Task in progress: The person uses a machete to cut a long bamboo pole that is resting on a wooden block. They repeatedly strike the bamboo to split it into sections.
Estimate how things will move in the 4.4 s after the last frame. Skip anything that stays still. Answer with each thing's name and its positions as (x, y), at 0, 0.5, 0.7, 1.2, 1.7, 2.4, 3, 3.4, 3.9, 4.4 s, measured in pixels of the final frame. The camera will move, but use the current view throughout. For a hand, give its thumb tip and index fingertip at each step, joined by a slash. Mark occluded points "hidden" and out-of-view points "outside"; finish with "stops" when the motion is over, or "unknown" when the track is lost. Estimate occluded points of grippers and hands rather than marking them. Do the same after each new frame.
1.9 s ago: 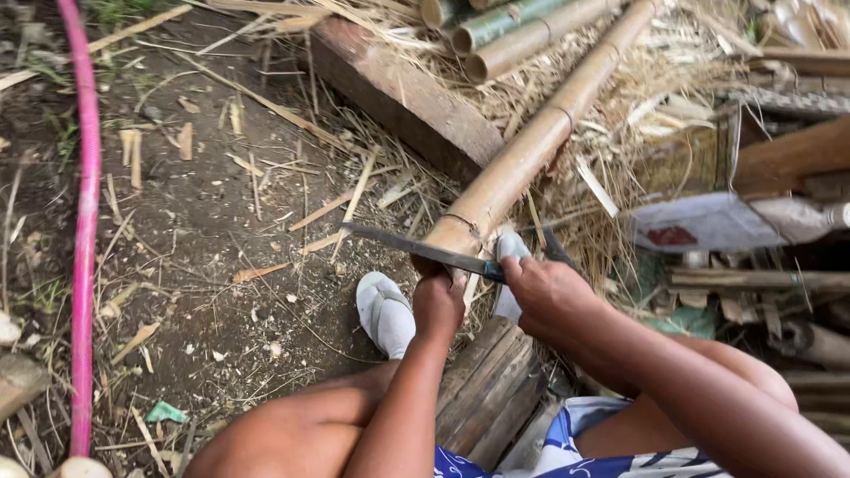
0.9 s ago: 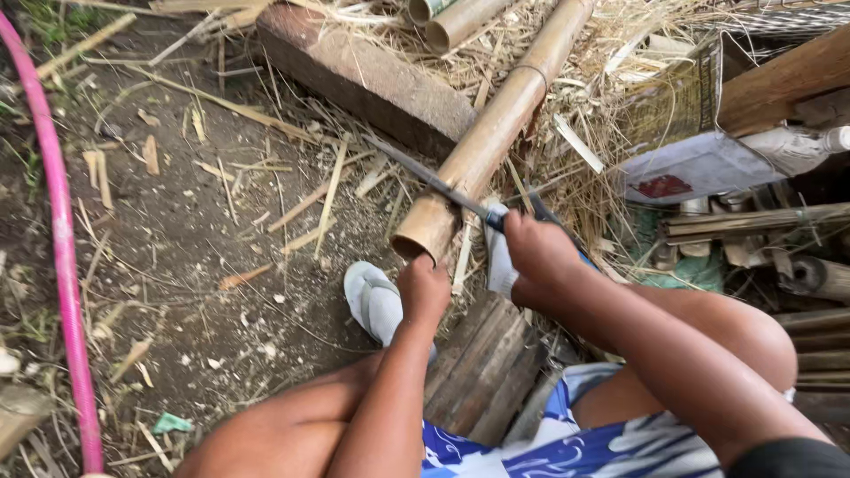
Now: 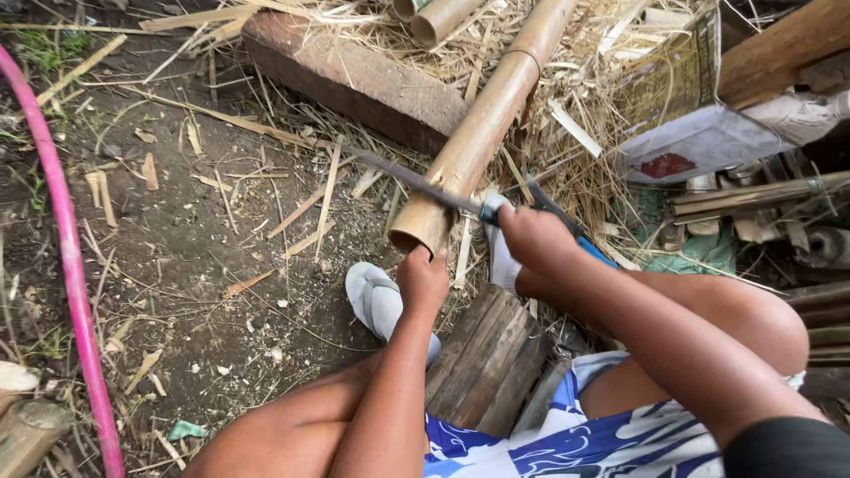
machete with dark teal handle: (432, 190) (441, 185) (448, 165) (448, 177) (416, 235) (515, 158) (439, 181) (444, 182) (481, 154) (440, 182)
left hand: (445, 254)/(434, 263) (448, 254)/(438, 260) (448, 253)/(439, 256) (447, 253)/(438, 253) (449, 258)/(439, 252) (450, 263)/(437, 268) (453, 258)/(438, 262) (455, 254)/(442, 253) (453, 253)/(442, 254) (448, 251)/(443, 239)
right hand: (521, 261)/(508, 229) (519, 220)/(519, 216) (519, 259)/(511, 228) (525, 213)/(533, 208) (491, 262)/(492, 251) (545, 208)/(557, 206) (523, 268)/(514, 234) (523, 241)/(520, 225) (522, 211)/(529, 203) (518, 226)/(519, 224)

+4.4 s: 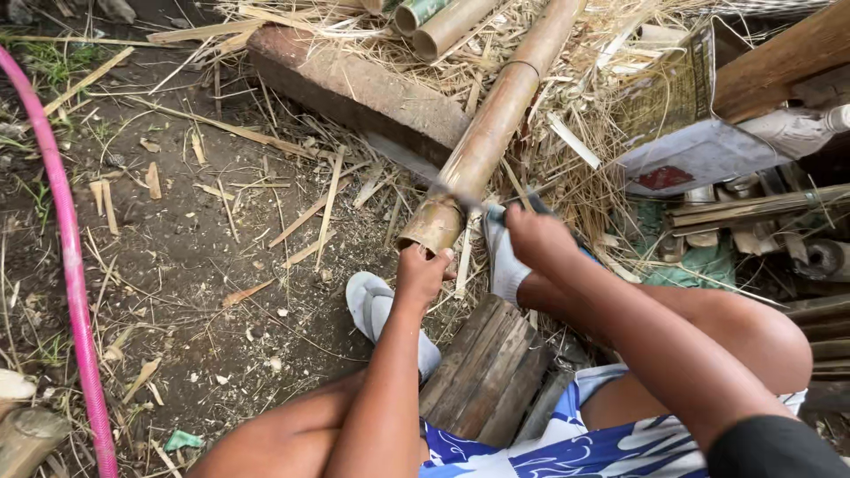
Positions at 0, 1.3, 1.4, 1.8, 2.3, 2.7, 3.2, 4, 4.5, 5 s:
long tan bamboo pole: (499, 108) (503, 102) (507, 103) (505, 104) (506, 104) (510, 99) (505, 104) (506, 103) (517, 102) (515, 110)
machete with dark teal handle: (441, 182) (426, 230) (447, 186) (454, 194) (498, 148) (444, 172) (444, 192) (431, 220) (511, 150) (472, 172)
left hand: (448, 251)/(444, 238) (457, 255)/(447, 263) (461, 259)/(447, 270) (459, 259)/(445, 268) (459, 257)/(445, 272) (463, 253)/(452, 261) (458, 250)/(456, 248) (448, 236)/(448, 232) (457, 244)/(450, 244) (470, 254)/(456, 257)
right hand: (519, 226)/(520, 223) (519, 262)/(512, 239) (520, 242)/(521, 231) (527, 231)/(530, 229) (541, 207)/(546, 205) (526, 246)/(518, 222) (521, 233)/(522, 219) (514, 250)/(510, 235) (568, 195)/(573, 187) (530, 229)/(533, 222)

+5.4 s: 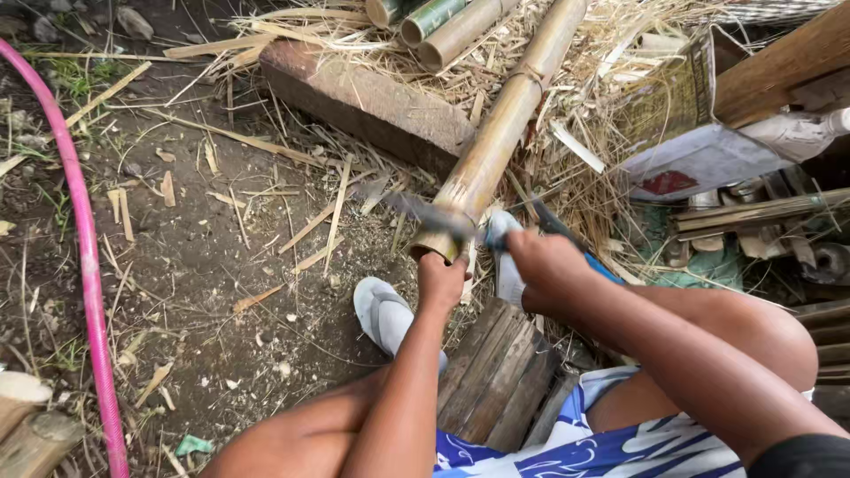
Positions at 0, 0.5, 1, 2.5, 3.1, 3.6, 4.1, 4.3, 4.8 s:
machete with dark teal handle: (445, 222) (500, 172) (424, 243) (428, 242) (442, 206) (471, 176) (465, 175) (517, 164) (440, 195)
left hand: (467, 255)/(464, 260) (460, 256)/(459, 248) (457, 256)/(454, 245) (465, 258)/(460, 259) (466, 261)/(463, 270) (467, 260)/(464, 259) (464, 251)/(460, 239) (469, 258)/(452, 258) (468, 254)/(455, 256)
right hand: (531, 264)/(524, 251) (531, 239)/(537, 227) (524, 277)/(518, 256) (525, 277)/(511, 257) (527, 270)/(520, 248) (518, 236)/(521, 229) (531, 241)/(538, 236) (566, 221)/(574, 214) (511, 261)/(516, 247)

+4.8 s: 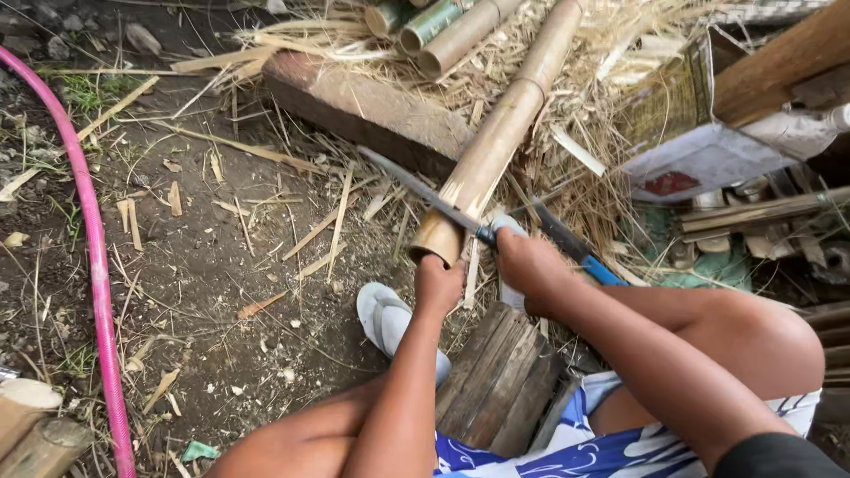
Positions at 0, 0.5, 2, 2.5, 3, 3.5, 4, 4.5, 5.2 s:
long tan bamboo pole: (506, 123) (502, 125) (507, 124) (513, 129) (487, 125) (478, 121) (478, 121) (486, 82) (473, 75)
machete with dark teal handle: (436, 200) (424, 243) (441, 207) (454, 198) (545, 169) (531, 95) (500, 171) (492, 149) (450, 151)
left hand: (465, 259)/(453, 260) (460, 259)/(455, 259) (462, 266)/(453, 268) (465, 270)/(458, 280) (433, 263)/(422, 266) (367, 243)/(361, 235) (400, 240)/(387, 249) (388, 255)/(347, 219) (390, 259)/(341, 214)
right hand: (507, 264)/(511, 251) (518, 279)/(505, 260) (518, 253)/(518, 246) (521, 241)/(522, 236) (553, 210)/(567, 199) (570, 175)/(587, 165) (532, 220)/(547, 211) (533, 196)/(543, 180) (495, 188)/(508, 190)

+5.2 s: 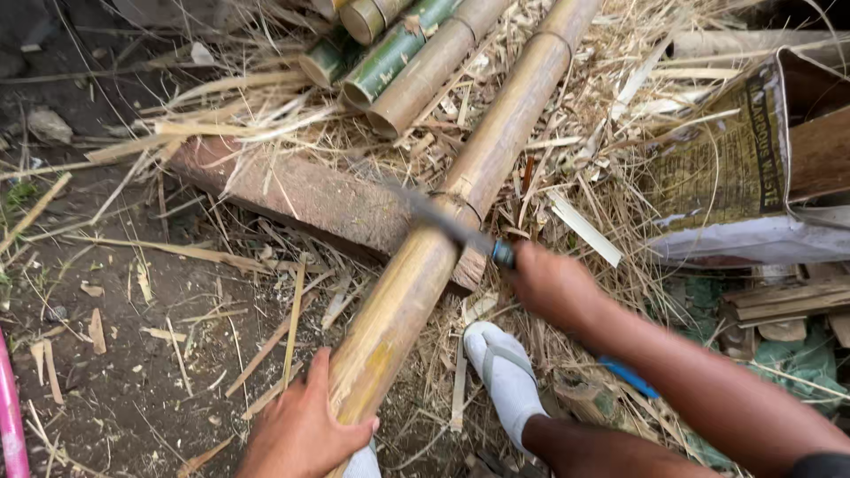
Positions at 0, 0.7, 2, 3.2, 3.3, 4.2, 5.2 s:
long tan bamboo pole: (456, 210) (462, 212) (447, 218) (442, 219) (443, 222) (456, 214) (435, 227)
machete with dark teal handle: (454, 226) (444, 201) (422, 257) (422, 252) (459, 202) (469, 224) (448, 238)
left hand: (367, 427)/(311, 348) (372, 433)/(318, 354) (377, 421)/(345, 361) (364, 410)/(361, 366) (357, 401)/(360, 366) (397, 430)/(346, 343) (387, 416)/(348, 329)
right hand: (515, 275)/(533, 276) (515, 254)/(531, 252) (524, 267)/(536, 265) (514, 279)/(524, 268) (520, 256)/(537, 251) (525, 276)/(549, 271) (518, 270)/(540, 265)

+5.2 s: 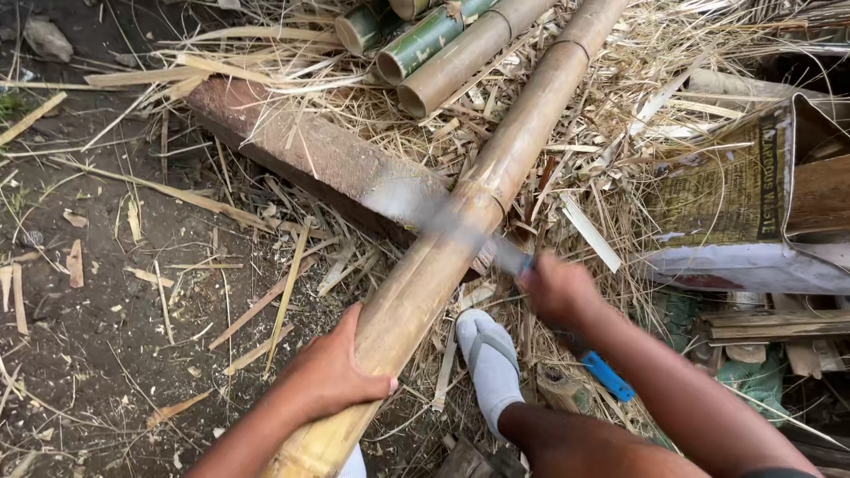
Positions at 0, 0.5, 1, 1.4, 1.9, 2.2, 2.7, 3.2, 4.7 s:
machete with dark teal handle: (454, 227) (518, 171) (456, 247) (512, 202) (506, 190) (459, 246) (530, 175) (441, 268) (412, 308)
left hand: (388, 395)/(350, 305) (387, 377)/(357, 299) (376, 368)/(351, 296) (365, 372)/(379, 332) (401, 386)/(356, 308) (401, 383)/(359, 306) (393, 375)/(366, 307) (383, 372)/(376, 315) (406, 391)/(357, 314)
right hand: (521, 266)/(541, 263) (544, 225)/(565, 234) (527, 285)/(548, 286) (552, 253)/(571, 238) (540, 251)/(561, 255) (527, 278)/(548, 281) (556, 228)/(577, 240) (522, 292)/(540, 286) (488, 325)/(503, 296)

